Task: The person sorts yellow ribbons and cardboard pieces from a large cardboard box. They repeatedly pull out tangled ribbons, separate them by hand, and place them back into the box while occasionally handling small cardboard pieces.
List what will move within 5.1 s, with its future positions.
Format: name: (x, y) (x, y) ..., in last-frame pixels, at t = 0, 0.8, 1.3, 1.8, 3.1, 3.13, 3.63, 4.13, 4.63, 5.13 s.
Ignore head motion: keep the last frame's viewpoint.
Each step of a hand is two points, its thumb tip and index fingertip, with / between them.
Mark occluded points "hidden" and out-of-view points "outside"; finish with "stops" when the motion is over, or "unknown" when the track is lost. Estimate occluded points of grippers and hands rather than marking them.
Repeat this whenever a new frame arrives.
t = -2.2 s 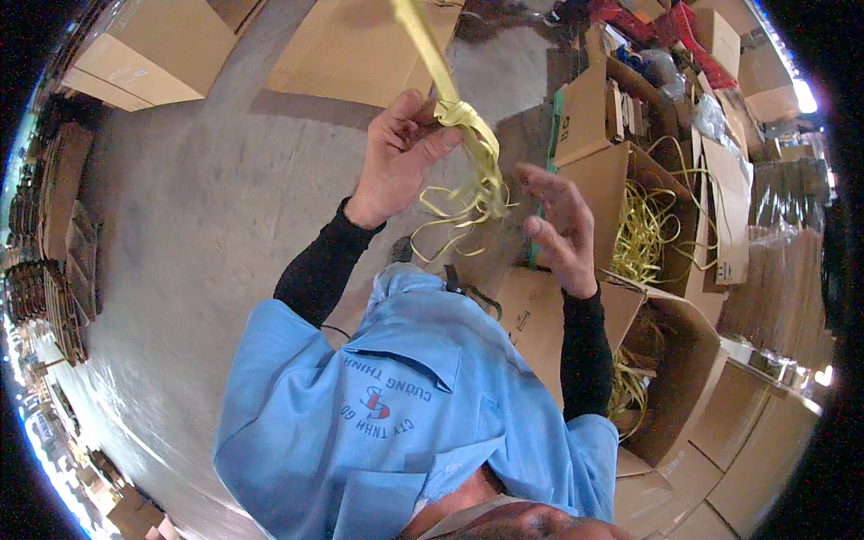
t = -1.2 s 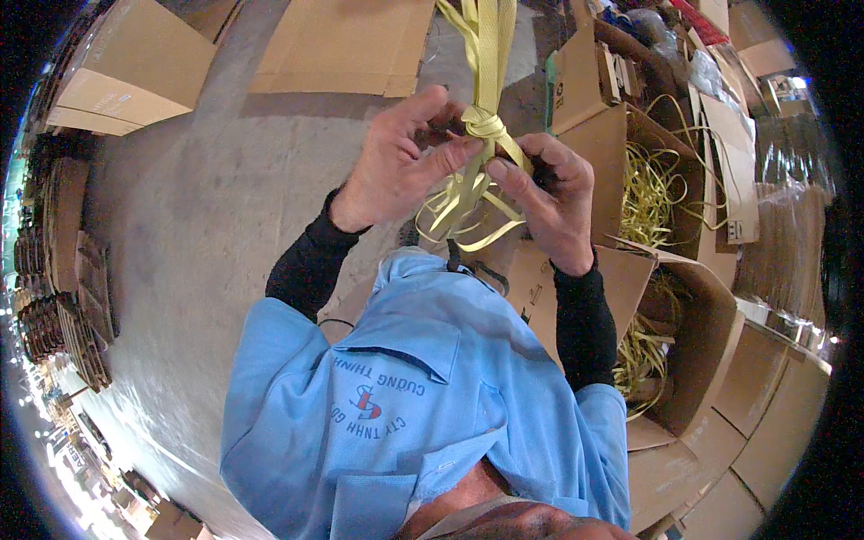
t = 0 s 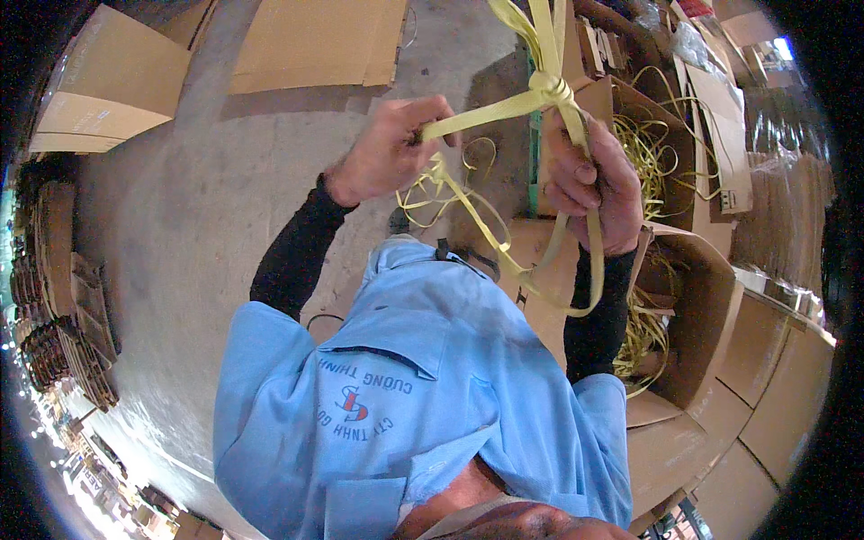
bundle of yellow plastic ribbon: (549, 92) (489, 138) (496, 142) (494, 159) (500, 234) (501, 235) (505, 217) (525, 191) (496, 175) (490, 152)
left hand: (438, 139)/(445, 133) (491, 161)/(478, 116) (501, 162)/(507, 142) (479, 143)/(504, 170) (487, 242)/(490, 219) (486, 240)/(490, 215) (489, 236)/(496, 195) (507, 216)/(502, 183) (477, 195)/(470, 166) (466, 168)/(475, 128)
right hand: (596, 123)/(561, 114) (507, 173)/(499, 156) (520, 177)/(515, 143) (543, 182)/(531, 147) (519, 257)/(525, 250) (517, 259)/(524, 248) (519, 239)/(529, 219) (546, 208)/(544, 206) (551, 216)/(545, 178) (522, 231)/(525, 146)

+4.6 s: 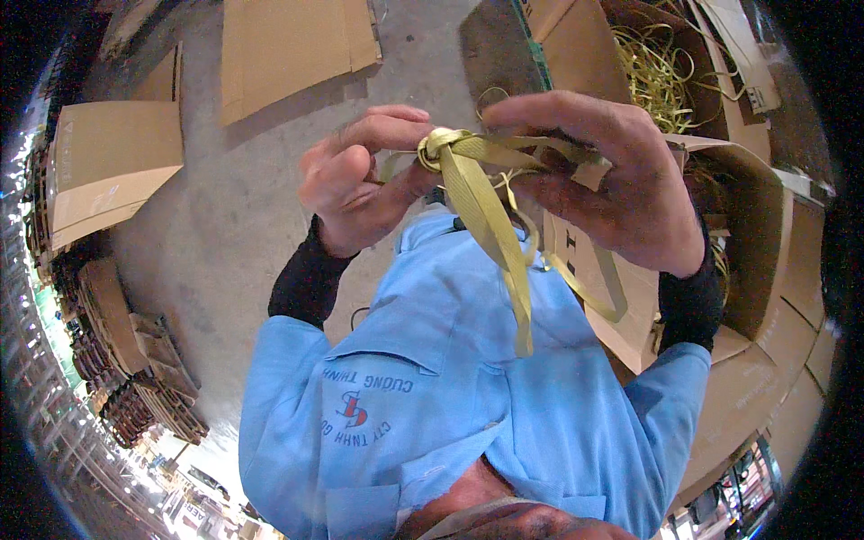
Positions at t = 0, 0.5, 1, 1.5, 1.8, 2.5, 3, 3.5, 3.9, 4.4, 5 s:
bundle of yellow plastic ribbon: (445, 148) (433, 124) (439, 135) (436, 129) (441, 127) (436, 136) (452, 153) (490, 157) (496, 170) (505, 164) (477, 180)
left hand: (444, 171)/(407, 152) (425, 146)/(409, 104) (416, 149)/(428, 117) (415, 130)/(413, 88) (417, 118)/(424, 89) (390, 171)/(403, 73) (430, 181)/(419, 110) (460, 189)/(440, 154) (476, 217)/(463, 172) (466, 184)/(447, 157) (466, 203)/(465, 151)
right hand: (525, 176)/(502, 134) (497, 201)/(462, 106) (530, 123)/(512, 110) (502, 133)/(487, 93) (499, 124)/(488, 99) (511, 125)/(499, 135) (517, 177)/(503, 146) (510, 176)/(513, 125) (530, 188)/(523, 134) (526, 165)/(538, 170) (511, 206)/(518, 195)

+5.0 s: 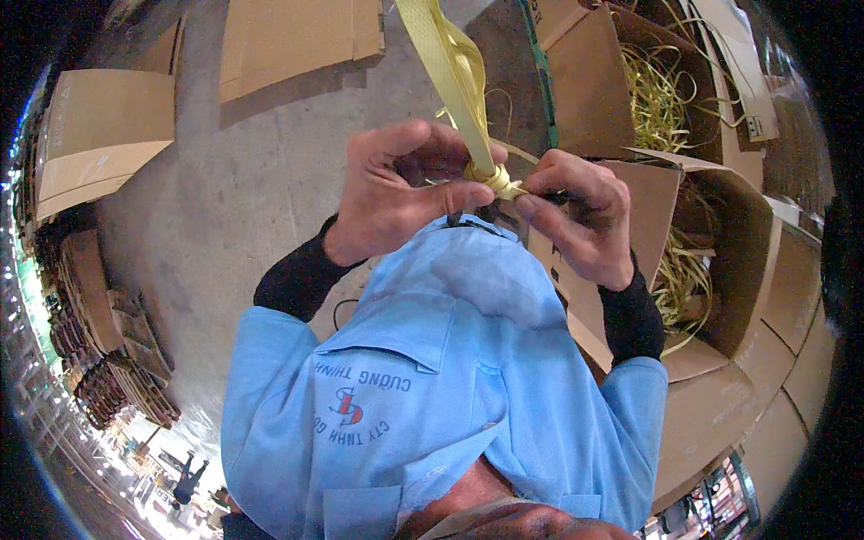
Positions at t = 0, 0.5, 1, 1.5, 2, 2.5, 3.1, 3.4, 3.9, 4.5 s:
bundle of yellow plastic ribbon: (491, 178) (457, 235) (441, 222) (460, 198) (461, 201) (460, 219) (445, 194) (445, 159) (478, 158) (434, 174)
left hand: (481, 200)/(485, 149) (448, 255)/(457, 224) (448, 250)/(456, 224) (455, 217)/(456, 182) (455, 225)/(455, 181) (457, 243)/(454, 197) (442, 216)/(437, 168) (415, 171)/(405, 136) (445, 220)/(408, 201) (419, 192)/(394, 188)
right hand: (521, 207)/(529, 198) (482, 264)/(488, 256) (470, 252)/(469, 245) (483, 215)/(484, 210) (486, 223)/(484, 212) (482, 233)/(483, 225) (467, 212)/(473, 190) (456, 204)/(478, 162) (477, 198)/(485, 162) (469, 213)/(461, 183)

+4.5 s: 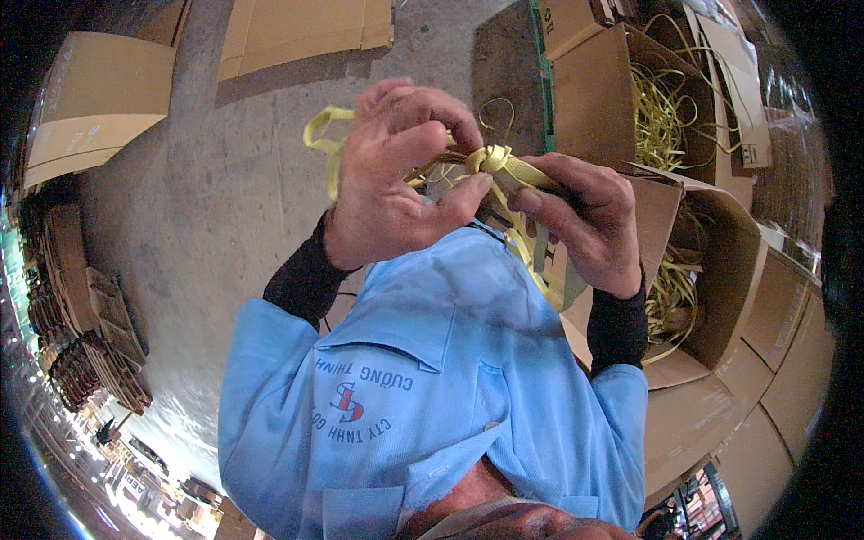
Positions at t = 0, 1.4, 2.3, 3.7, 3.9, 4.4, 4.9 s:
bundle of yellow plastic ribbon: (491, 161) (527, 115) (479, 195) (474, 262) (473, 249) stops
left hand: (473, 176)/(454, 167) (507, 151)/(502, 55) (487, 220)/(443, 202) (464, 282)/(429, 262) (469, 273)/(426, 252) (470, 270)/(433, 253) (475, 270)/(444, 256)
right hand: (521, 202)/(512, 173) (539, 126)/(539, 83) (522, 233)/(507, 204) (502, 301)/(490, 270) (496, 287)/(486, 255) (501, 285)/(487, 258) (508, 280)/(491, 253)

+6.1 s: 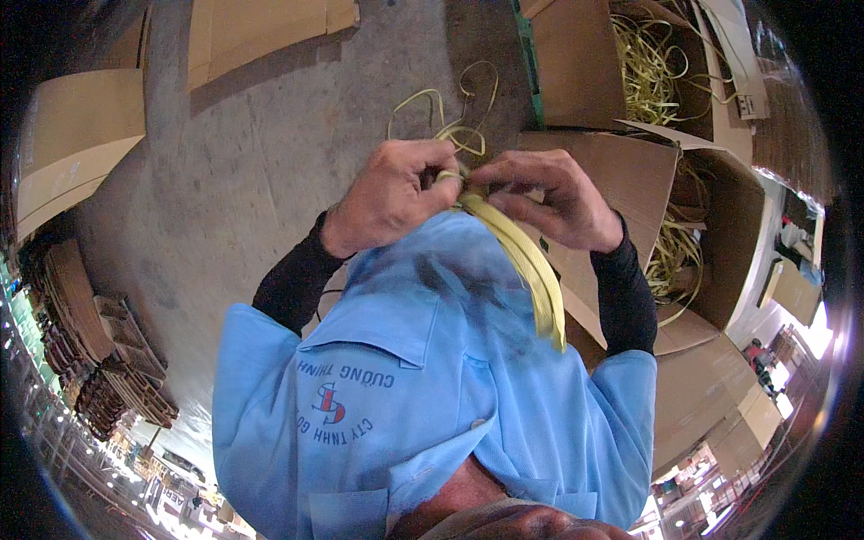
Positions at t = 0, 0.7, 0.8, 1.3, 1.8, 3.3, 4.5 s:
bundle of yellow plastic ribbon: (468, 197) (472, 204) (468, 212) (455, 155) (476, 176) (457, 120) (405, 158)
left hand: (450, 188)/(443, 183) (466, 184)/(460, 183) (454, 196)/(442, 192) (451, 141)/(456, 127) (460, 158)/(458, 167) (400, 94)/(407, 106) (192, 269)/(187, 268)
right hand: (497, 203)/(475, 181) (478, 218)/(488, 197) (481, 224)/(488, 204) (473, 198)/(483, 190) (496, 211)/(512, 204) (503, 158)/(485, 151) (779, 110)/(771, 98)

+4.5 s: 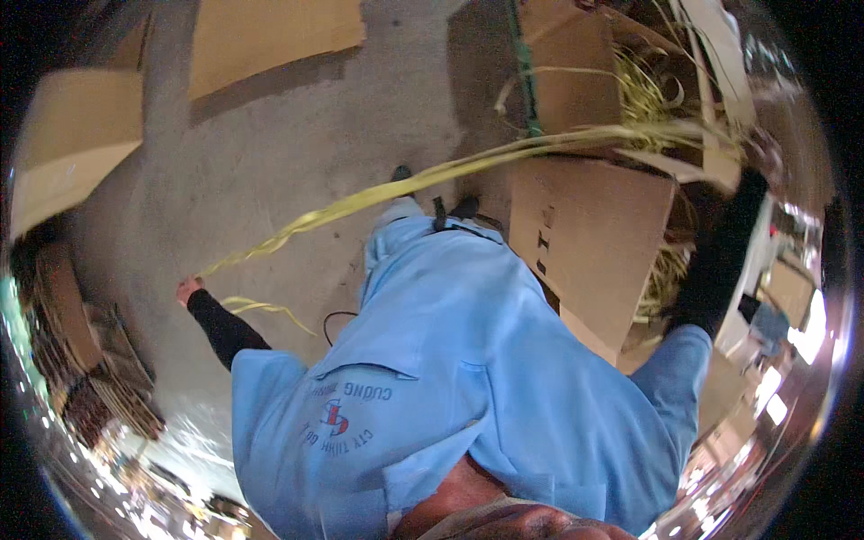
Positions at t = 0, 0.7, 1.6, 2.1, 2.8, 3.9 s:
bundle of yellow plastic ribbon: (429, 177) (411, 139) (449, 13) (626, 42) (775, 121) hidden
left hand: (192, 277)/(187, 276) (361, 63)/(379, 60) (121, 239)/(125, 228) outside (751, 49)/(739, 56) (589, 76)/(596, 72)
right hand: (767, 134)/(760, 122) (602, 2)/outside (706, 40)/(705, 47) (756, 64)/(748, 62) (783, 139)/(783, 137) (770, 78)/(768, 68)

